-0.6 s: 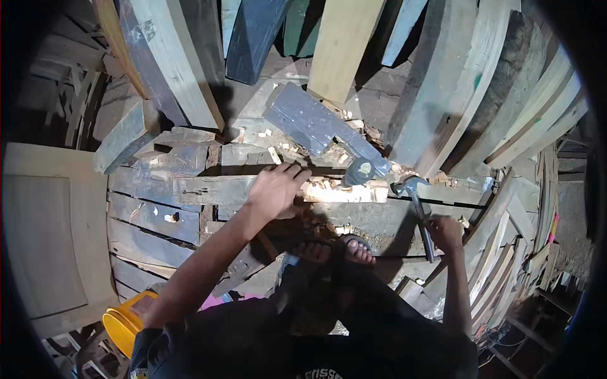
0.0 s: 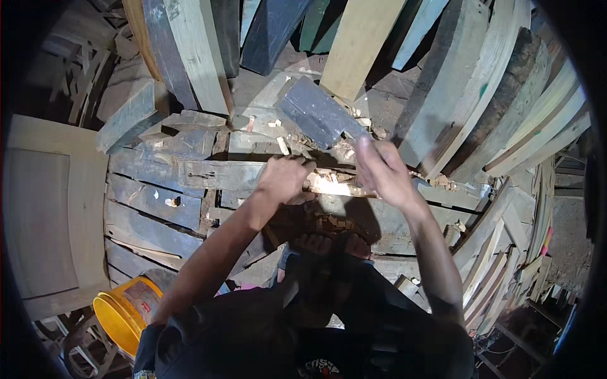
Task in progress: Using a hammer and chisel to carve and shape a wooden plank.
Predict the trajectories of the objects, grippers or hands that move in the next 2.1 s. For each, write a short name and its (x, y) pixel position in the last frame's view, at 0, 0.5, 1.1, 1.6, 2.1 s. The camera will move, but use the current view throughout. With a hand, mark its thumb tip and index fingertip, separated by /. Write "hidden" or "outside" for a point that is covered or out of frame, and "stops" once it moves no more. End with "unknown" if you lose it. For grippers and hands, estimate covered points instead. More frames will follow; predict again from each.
wood chisel with dark handle: (359, 174) (358, 213) (373, 183) (393, 183) (362, 173)
right hand: (355, 142)/(365, 179) (348, 253)/(367, 250) (385, 152)/(391, 176) (451, 179)/(438, 187) (368, 142)/(382, 166)

